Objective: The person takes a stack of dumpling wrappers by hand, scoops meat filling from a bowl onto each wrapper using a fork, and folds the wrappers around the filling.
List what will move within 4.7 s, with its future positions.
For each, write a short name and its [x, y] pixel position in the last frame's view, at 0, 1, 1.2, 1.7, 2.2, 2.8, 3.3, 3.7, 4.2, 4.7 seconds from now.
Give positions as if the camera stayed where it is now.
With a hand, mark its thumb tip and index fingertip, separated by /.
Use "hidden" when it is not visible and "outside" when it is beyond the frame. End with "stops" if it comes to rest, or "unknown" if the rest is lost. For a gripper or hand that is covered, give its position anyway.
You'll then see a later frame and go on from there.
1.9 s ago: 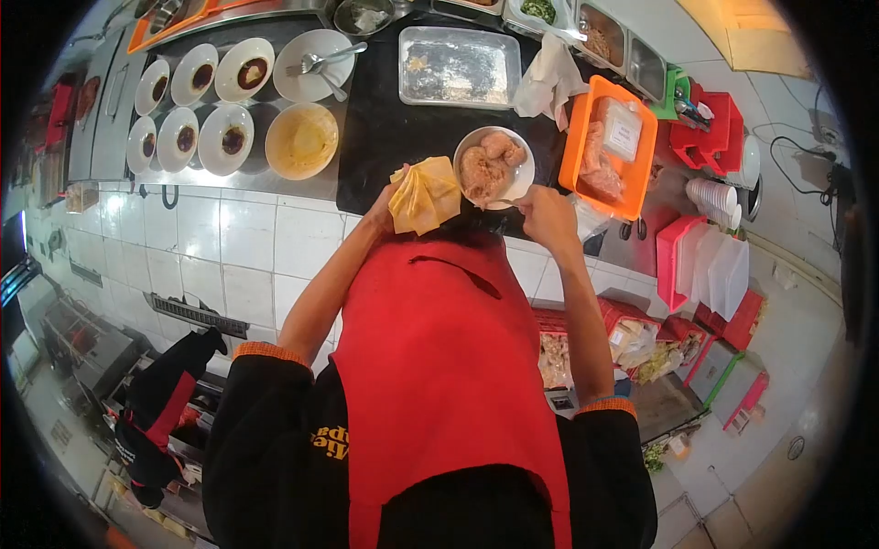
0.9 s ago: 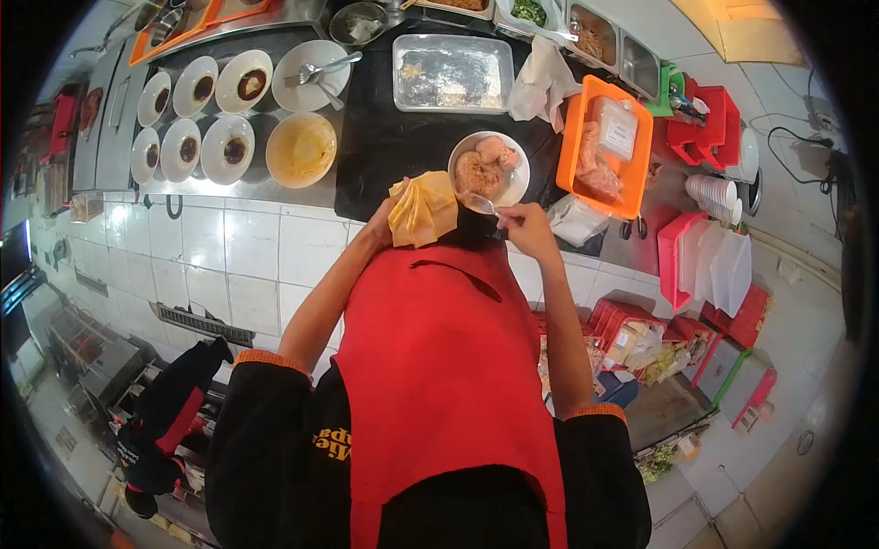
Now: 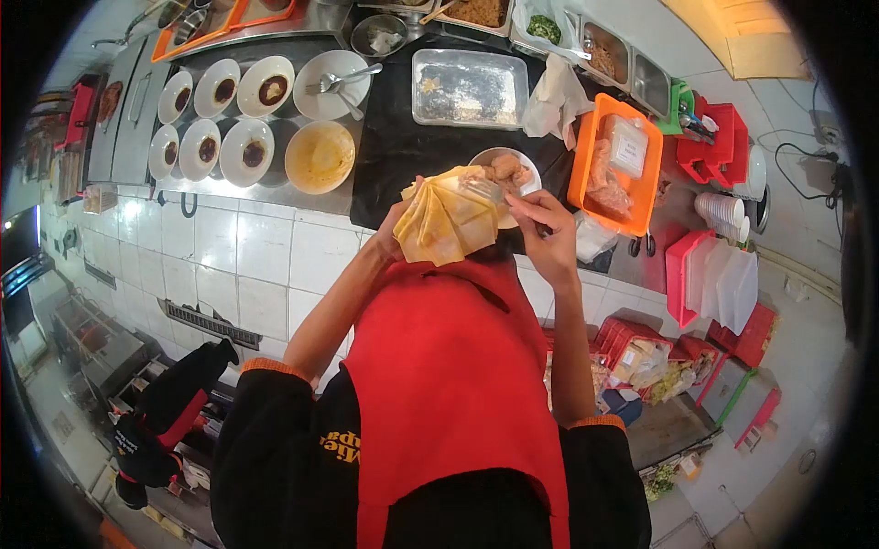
stack of yellow dumpling wrappers: [450, 214] [461, 194] [459, 195] [464, 202] [459, 192] [463, 190] [467, 190] [421, 205] [433, 213] [427, 212]
metal fork: [503, 200] [476, 234] [531, 194] [526, 195] [550, 201] [536, 231] [466, 186] [536, 217] [518, 220] [513, 222]
bunch of folded yellow dumplings: [431, 220] [430, 208] [433, 209] [439, 217] [431, 211] [442, 202] [449, 212] [401, 213] [417, 218] [411, 218]
left hand: [416, 177]/[463, 185] [409, 158]/[463, 159] [412, 161]/[465, 163] [420, 167]/[472, 171] [403, 155]/[467, 154] [414, 153]/[471, 158] [430, 160]/[480, 172] [390, 175]/[429, 181] [410, 183]/[443, 188] [402, 178]/[438, 185]
right hand: [516, 212]/[508, 197] [493, 254]/[479, 225] [561, 231]/[546, 207] [554, 217]/[533, 197] [565, 219]/[558, 202] [537, 240]/[546, 223] [481, 215]/[494, 202] [542, 226]/[535, 217] [533, 231]/[525, 223] [535, 237]/[524, 228]

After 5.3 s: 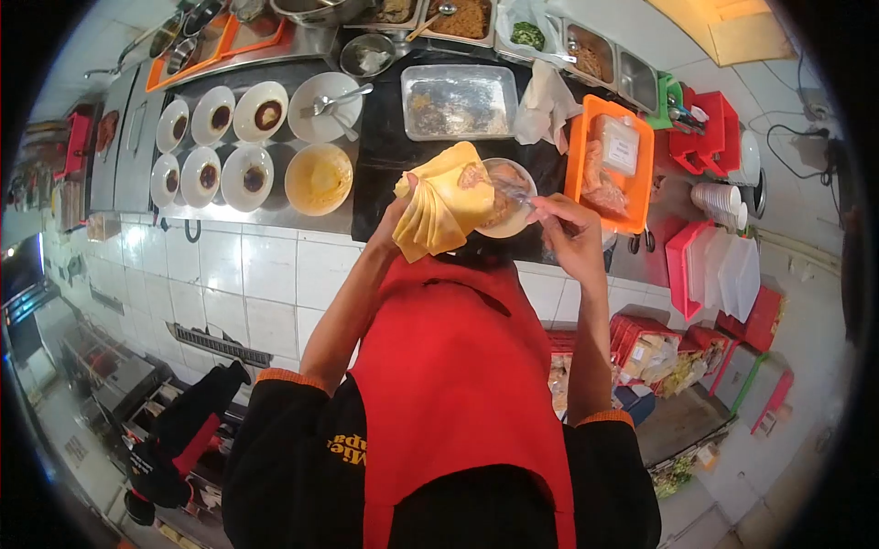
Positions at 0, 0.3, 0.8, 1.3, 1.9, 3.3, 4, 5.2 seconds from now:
stack of yellow dumpling wrappers: [446, 200] [454, 202] [465, 211] [440, 215] [433, 229] [454, 209] [462, 215] [430, 223]
metal fork: [519, 196] [512, 198] [513, 193] [478, 227] [513, 229] [504, 211] [481, 208] [510, 237]
bunch of folded yellow dumplings: [426, 220] [432, 219] [449, 226] [420, 224] [417, 233] [437, 220] [451, 235] [415, 227]
left hand: [407, 174]/[446, 175] [409, 176]/[453, 178] [427, 180]/[465, 188] [404, 182]/[450, 188] [406, 197]/[440, 203] [413, 175]/[457, 181] [437, 186]/[474, 198] [404, 193]/[436, 202]
right hand: [539, 214]/[528, 197] [533, 213]/[518, 197] [519, 216]/[522, 208] [492, 244]/[484, 225] [524, 235]/[521, 231] [522, 222]/[510, 208] [488, 227]/[498, 215] [530, 242]/[520, 234]

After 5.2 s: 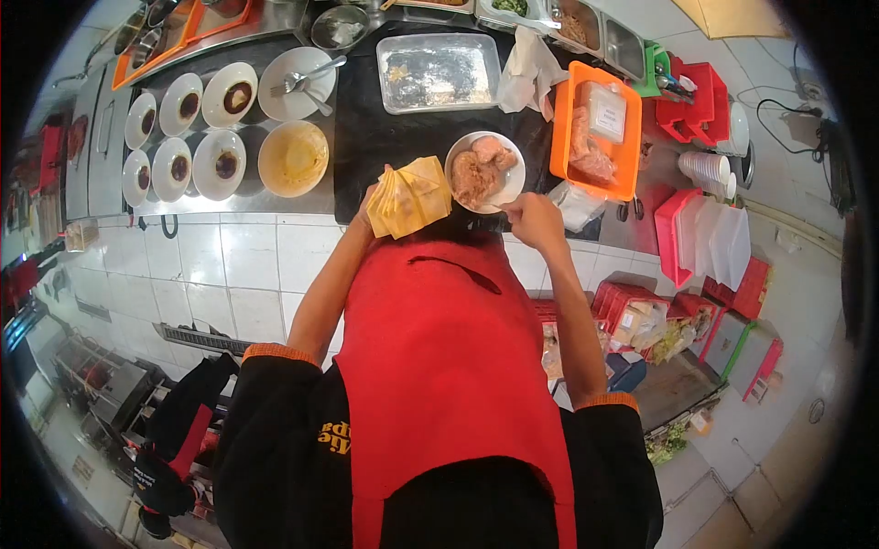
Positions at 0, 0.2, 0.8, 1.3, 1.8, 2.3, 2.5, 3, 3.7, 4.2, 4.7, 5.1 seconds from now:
stack of yellow dumpling wrappers: [412, 196] [413, 198] [425, 179] [427, 167] [428, 158] [442, 165] [428, 155] [438, 161] [438, 157] [458, 168] [404, 183] [397, 199]
metal fork: [497, 207] [497, 202] [469, 166] [484, 157] [532, 150] [498, 159] [515, 161] [513, 155] [499, 152] [501, 134] [484, 186] [489, 202]
bunch of folded yellow dumplings: [397, 202] [398, 203] [413, 196] [397, 191] [396, 185] [417, 189] [399, 182] [412, 185] [419, 180] [444, 190] [384, 197] [383, 207]
left hand: [384, 166]/[418, 175] [385, 166]/[421, 174] [386, 147]/[440, 152] [365, 128]/[450, 122] [365, 125]/[429, 117] [380, 131]/[442, 125] [367, 122]/[433, 116] [377, 133]/[436, 124] [367, 126]/[436, 117] [404, 131]/[461, 137] [367, 152]/[417, 151] [361, 174]/[399, 175]
right hand: [519, 212]/[508, 204] [515, 212]/[506, 204] [458, 183]/[471, 174] [503, 183]/[492, 163] [548, 169]/[536, 152] [531, 176]/[512, 156] [535, 179]/[523, 162] [540, 174]/[525, 157] [527, 172]/[509, 150] [505, 168]/[510, 152] [497, 214]/[490, 200] [497, 206]/[494, 204]

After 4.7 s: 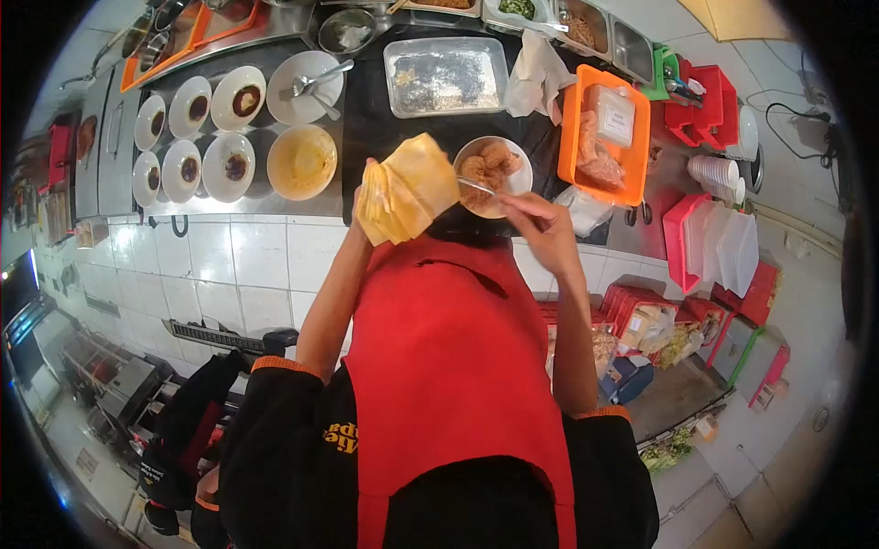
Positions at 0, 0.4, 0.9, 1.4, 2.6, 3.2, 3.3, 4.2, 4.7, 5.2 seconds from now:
stack of yellow dumpling wrappers: [411, 188] [404, 202] [400, 197] [414, 204] [426, 172] [443, 176] [444, 176] [447, 171] [402, 196] [414, 207]
metal fork: [489, 192] [496, 207] [489, 202] [492, 203] [509, 185] [504, 172] [507, 169] [478, 176] [503, 197] [500, 203]
bunch of folded yellow dumplings: [391, 202] [391, 211] [387, 204] [399, 211] [403, 191] [424, 193] [424, 193] [438, 190] [386, 205] [401, 213]
left hand: [374, 157]/[424, 156] [369, 178]/[407, 178] [370, 167]/[404, 170] [382, 175]/[420, 178] [375, 140]/[434, 137] [381, 141]/[450, 140] [378, 141]/[450, 140] [399, 141]/[461, 144] [366, 162]/[419, 165] [387, 176]/[423, 180]
right hand: [502, 221]/[495, 207] [504, 211]/[500, 209] [501, 207]/[493, 204] [506, 209]/[496, 203] [533, 198]/[519, 183] [522, 185]/[511, 171] [522, 180]/[513, 167] [483, 209]/[485, 181] [517, 206]/[507, 195] [514, 207]/[513, 205]

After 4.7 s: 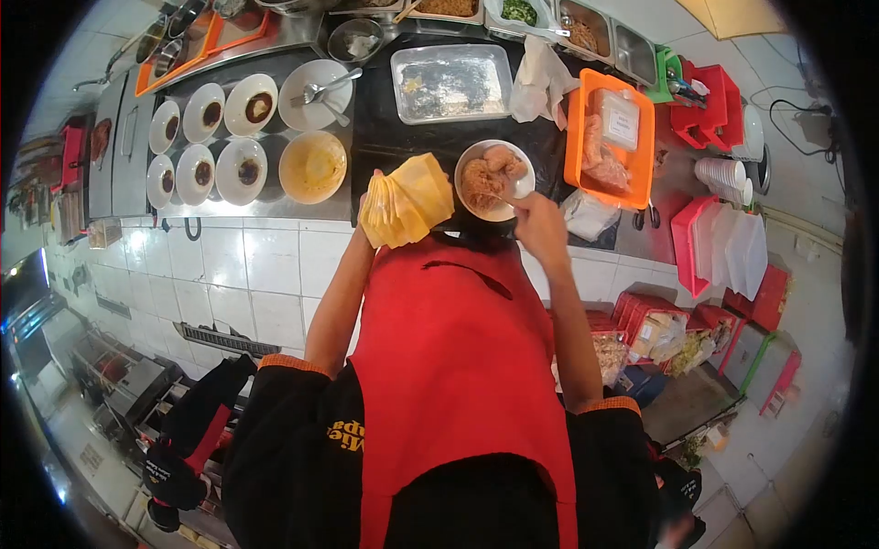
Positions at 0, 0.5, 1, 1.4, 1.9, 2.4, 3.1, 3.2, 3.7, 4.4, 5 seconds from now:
stack of yellow dumpling wrappers: [409, 200] [422, 212] [422, 210] [423, 210] [422, 209] [436, 190] [441, 190] [445, 188] [438, 176] [432, 141] [427, 135]
metal fork: [508, 200] [506, 206] [511, 217] [515, 204] [516, 212] [488, 175] [510, 179] [503, 177] [526, 180] [482, 150] [436, 144]
bunch of folded yellow dumplings: [394, 209] [409, 217] [409, 217] [411, 216] [409, 216] [420, 206] [425, 205] [426, 204] [421, 194] [458, 184] [437, 159]
left hand: [374, 167]/[426, 170] [395, 181]/[431, 185] [397, 180]/[433, 185] [395, 179]/[431, 183] [390, 180]/[429, 182] [394, 153]/[449, 156] [395, 155]/[444, 157] [394, 151]/[449, 154] [381, 142]/[445, 140] [438, 154]/[456, 150] [357, 137]/[432, 117]
right hand: [522, 209]/[512, 199] [519, 210]/[519, 208] [531, 219]/[524, 216] [528, 213]/[525, 209] [538, 217]/[530, 207] [517, 185]/[499, 173] [532, 189]/[517, 179] [528, 190]/[513, 178] [544, 194]/[535, 178] [460, 204]/[474, 156] [428, 182]/[443, 142]

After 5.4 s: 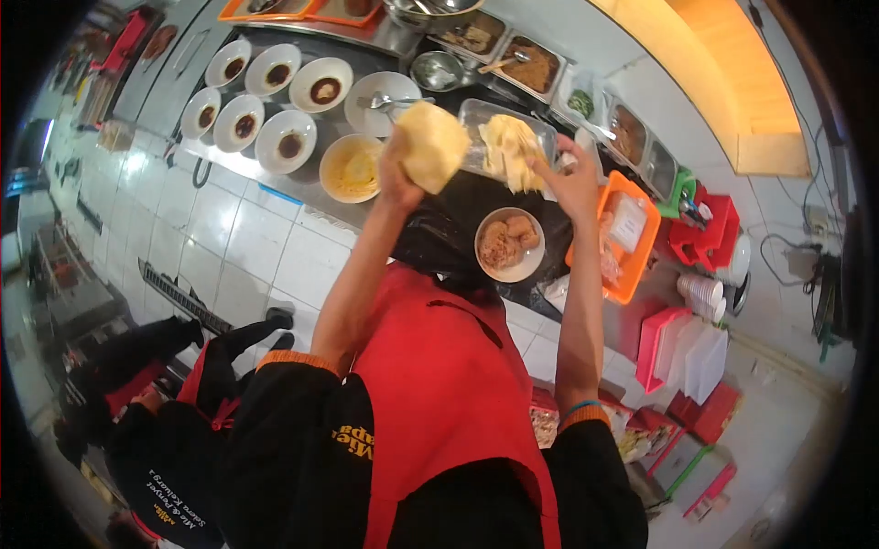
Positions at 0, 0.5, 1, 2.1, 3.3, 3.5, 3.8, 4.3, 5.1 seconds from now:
stack of yellow dumpling wrappers: [430, 145] [437, 239] [452, 258] [487, 244] [493, 227] [498, 232] [498, 226] [514, 236] [446, 252]
metal fork: [563, 161] [530, 267] [506, 276] [522, 243] [550, 252] [546, 239] [534, 238] [551, 226] [519, 276]
left hand: [393, 127]/[421, 119] [437, 225]/[441, 217] [459, 246]/[464, 241] [487, 222]/[499, 224] [489, 206]/[499, 206] [496, 214]/[504, 211] [490, 199]/[506, 204] [512, 223]/[519, 218] [440, 228]/[457, 235]
right hand: [536, 161]/[559, 146] [537, 275]/[531, 268] [522, 286]/[518, 280] [533, 258]/[530, 244] [561, 269]/[553, 257] [558, 256]/[550, 244] [546, 254]/[539, 239] [535, 252]/[544, 248] [528, 288]/[525, 281]

